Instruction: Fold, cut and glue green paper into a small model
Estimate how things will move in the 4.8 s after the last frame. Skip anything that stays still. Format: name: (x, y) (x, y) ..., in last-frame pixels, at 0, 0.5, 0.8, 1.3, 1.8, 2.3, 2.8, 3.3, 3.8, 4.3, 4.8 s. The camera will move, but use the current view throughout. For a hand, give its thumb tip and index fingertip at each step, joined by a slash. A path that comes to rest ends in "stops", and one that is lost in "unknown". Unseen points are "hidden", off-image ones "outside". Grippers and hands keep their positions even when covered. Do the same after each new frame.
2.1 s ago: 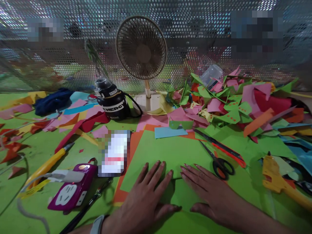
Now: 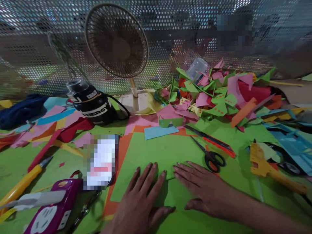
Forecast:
folded green paper: (169, 170) (170, 170) (169, 169) (170, 170) (170, 168) (170, 168) (177, 167) (178, 165) (168, 170) (167, 168) (167, 167)
right hand: (185, 212)/(172, 175) (185, 210)/(172, 175) (186, 211)/(173, 174) (185, 210)/(173, 174) (185, 210)/(172, 174) (186, 212)/(172, 173) (216, 171)/(198, 150) (212, 172)/(195, 151) (179, 220)/(169, 174) (179, 218)/(169, 175) (179, 218)/(168, 176)

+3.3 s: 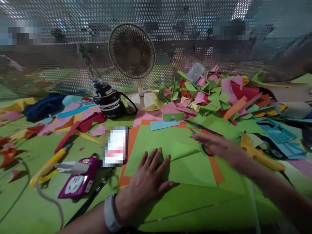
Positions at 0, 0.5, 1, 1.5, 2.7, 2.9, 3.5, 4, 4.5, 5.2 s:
folded green paper: (179, 150) (171, 153) (170, 152) (170, 152) (181, 150) (182, 150) (170, 150) (172, 151) (171, 153) (168, 128)
left hand: (174, 185)/(170, 157) (171, 185)/(170, 158) (170, 185)/(171, 157) (171, 186)/(172, 156) (173, 190)/(169, 158) (175, 192)/(169, 158) (160, 195)/(159, 160) (149, 201)/(151, 164) (150, 188)/(153, 160) (154, 147)/(145, 127)
right hand: (206, 147)/(193, 135) (180, 189)/(171, 157) (180, 186)/(171, 158) (180, 187)/(171, 158) (198, 182)/(191, 154) (197, 180)/(192, 153) (189, 188)/(179, 155) (197, 179)/(189, 153) (184, 157)/(180, 139) (192, 147)/(192, 144)

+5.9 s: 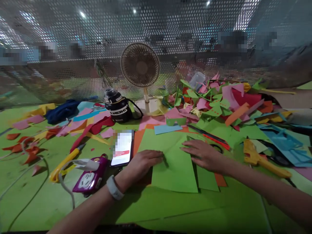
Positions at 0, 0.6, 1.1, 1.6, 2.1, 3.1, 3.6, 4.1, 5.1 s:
folded green paper: (175, 166) (176, 158) (175, 153) (179, 151) (180, 151) (178, 152) (176, 154) (177, 147) (176, 148)
red and black utility knife: (211, 136) (211, 136) (211, 136) (211, 136) (211, 136) (211, 136) (211, 136) (207, 135) (205, 146)
left hand: (157, 159)/(165, 161) (159, 170)/(159, 171) (161, 156)/(156, 159) (171, 174)/(174, 154) (180, 197)/(181, 164) (173, 205)/(172, 164) (164, 206)/(164, 165) (163, 188)/(165, 158) (180, 194)/(181, 159)
right hand: (192, 155)/(180, 150) (189, 171)/(181, 164) (182, 154)/(193, 156) (183, 157)/(191, 156) (185, 156)/(190, 155) (194, 198)/(183, 163) (203, 195)/(194, 161) (214, 150)/(210, 148) (214, 149)/(207, 147)

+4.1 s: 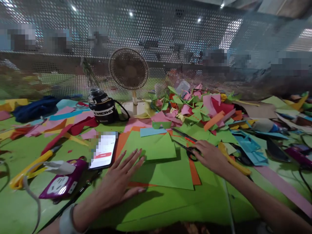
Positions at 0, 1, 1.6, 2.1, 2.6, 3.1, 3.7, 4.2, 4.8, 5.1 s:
red and black utility knife: (188, 138) (185, 148) (184, 146) (186, 160) (186, 162) (182, 163) (181, 163) (179, 167) (185, 151) (182, 160)
left hand: (142, 189)/(145, 159) (158, 194)/(162, 160) (158, 194)/(161, 160) (158, 194)/(161, 159) (159, 195)/(161, 159) (161, 195)/(161, 159) (151, 158)/(158, 157) (151, 158)/(159, 152) (156, 164)/(158, 149) (155, 158)/(156, 149)
right hand: (192, 152)/(190, 150) (193, 151)/(188, 149) (192, 149)/(187, 147) (193, 161)/(185, 158) (194, 164)/(186, 162) (192, 166)/(184, 162) (189, 164)/(183, 162) (193, 169)/(186, 166) (195, 155)/(190, 153) (196, 163)/(188, 159)

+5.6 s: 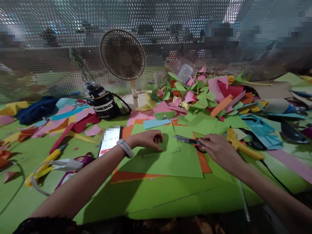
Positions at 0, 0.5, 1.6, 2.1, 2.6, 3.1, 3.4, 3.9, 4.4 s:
folded green paper: (168, 142) (167, 142) (166, 142) (166, 142) (166, 141) (166, 142) (165, 142) (166, 141) (165, 148)
red and black utility knife: (193, 142) (184, 155) (182, 155) (180, 155) (174, 155) (169, 156) (162, 166) (202, 129) hidden
left hand: (163, 152)/(161, 142) (160, 149)/(161, 142) (150, 154)/(156, 147) (149, 152)/(157, 148) (148, 152)/(157, 148) (148, 152)/(158, 148) (149, 151)/(158, 148) (157, 157)/(155, 143) (155, 158)/(159, 146)
right hand: (204, 146)/(197, 143) (193, 157)/(186, 154) (190, 157)/(182, 154) (187, 156)/(181, 154) (182, 157)/(176, 155) (178, 158)/(171, 156) (172, 165)/(167, 163) (204, 133)/(202, 131) (166, 141)/(163, 133)

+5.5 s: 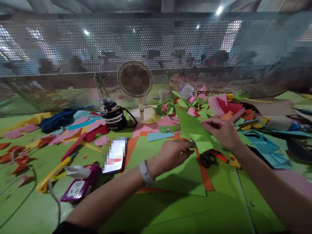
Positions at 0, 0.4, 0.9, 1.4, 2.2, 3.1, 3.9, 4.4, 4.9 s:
folded green paper: (193, 131) (171, 148) (163, 153) (163, 154) (163, 156) (163, 154) (171, 155) (164, 160) (165, 161)
green paper offcut strip: hidden hidden (186, 146) (186, 143) (199, 139) stops
left hand: (193, 152)/(192, 148) (168, 150)/(168, 151) (162, 158)/(163, 159) (128, 155)/(134, 152) (152, 161)/(151, 165) (174, 202)/(166, 161) (174, 199)/(165, 162) stops
right hand: (199, 124)/(198, 126) (178, 150)/(172, 151) (187, 153)/(181, 148) (187, 151)/(180, 150) (171, 163)/(172, 164) (170, 162)/(172, 163) (185, 159)/(187, 162) (165, 193)/(164, 165) (166, 191)/(163, 164)

